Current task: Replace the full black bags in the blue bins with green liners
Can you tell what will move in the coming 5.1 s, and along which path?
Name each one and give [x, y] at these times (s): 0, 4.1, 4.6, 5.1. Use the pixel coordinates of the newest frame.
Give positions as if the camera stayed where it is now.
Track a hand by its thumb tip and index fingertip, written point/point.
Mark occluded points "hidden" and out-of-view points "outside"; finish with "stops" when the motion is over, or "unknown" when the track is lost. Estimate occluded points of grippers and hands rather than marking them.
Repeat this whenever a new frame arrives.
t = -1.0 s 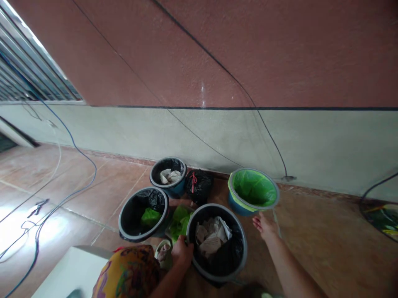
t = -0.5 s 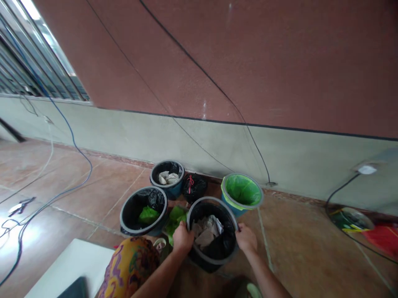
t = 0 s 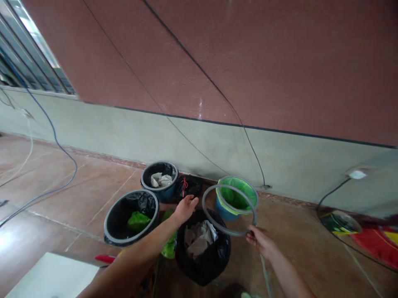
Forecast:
gray bin rim ring: [229, 210] [235, 194] stops
black trash bag with red drawstring: [203, 247] [203, 238] [203, 241] hidden
left hand: [196, 201]/[196, 200] [181, 233]/[179, 240] [188, 214]/[186, 222] unknown

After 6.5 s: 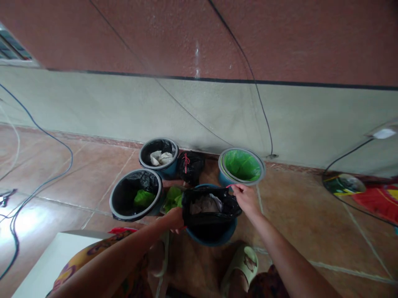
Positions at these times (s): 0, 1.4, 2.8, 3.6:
black trash bag with red drawstring: [210, 209] [207, 215] [210, 216] [210, 219]
right hand: [233, 185]/[230, 188] [227, 177]/[224, 178] [226, 172]/[224, 179] [224, 205]/[230, 213]

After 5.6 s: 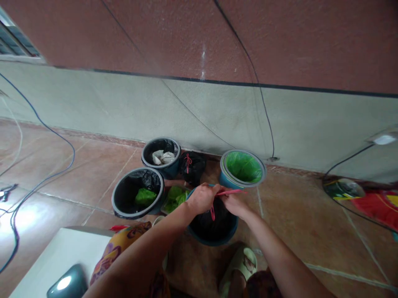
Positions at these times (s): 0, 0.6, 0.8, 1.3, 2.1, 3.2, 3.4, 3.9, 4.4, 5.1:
left hand: [213, 196]/[220, 192] [218, 191]/[217, 195] [216, 191]/[215, 194] [209, 192]/[210, 196] [210, 187]/[211, 192] [215, 196]/[214, 196] [212, 197]/[213, 196] [211, 193]/[215, 192] [215, 195]/[215, 197] [205, 198]/[205, 200]

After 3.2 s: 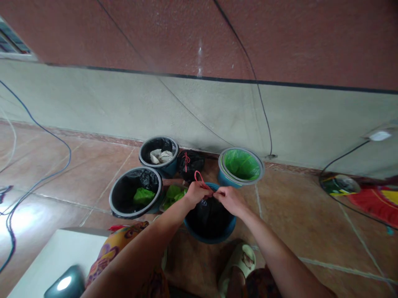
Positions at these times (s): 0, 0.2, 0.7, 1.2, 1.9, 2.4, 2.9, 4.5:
black trash bag with red drawstring: [209, 216] [209, 216] [210, 217] [210, 217] [210, 216] [213, 218] [221, 223] [207, 163]
left hand: [213, 194]/[212, 195] [210, 195]/[211, 194] [209, 191]/[213, 191] [213, 194]/[213, 196] [203, 197]/[204, 199] [208, 204]/[209, 205] [215, 185]/[219, 182] [182, 160]/[182, 156]
right hand: [215, 194]/[214, 200] [215, 197]/[215, 202] [217, 192]/[210, 190] [216, 193]/[214, 198] [224, 197]/[223, 200] [221, 203]/[216, 196] [216, 189]/[211, 184] [200, 174]/[203, 168]

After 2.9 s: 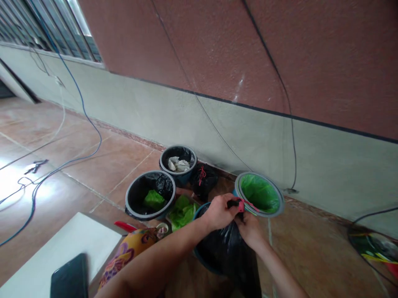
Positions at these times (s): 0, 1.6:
black trash bag with red drawstring: [237, 252] [223, 181]
left hand: [237, 209]/[241, 207] [206, 174]/[206, 171]
right hand: [234, 213]/[229, 206] [214, 191]/[218, 185]

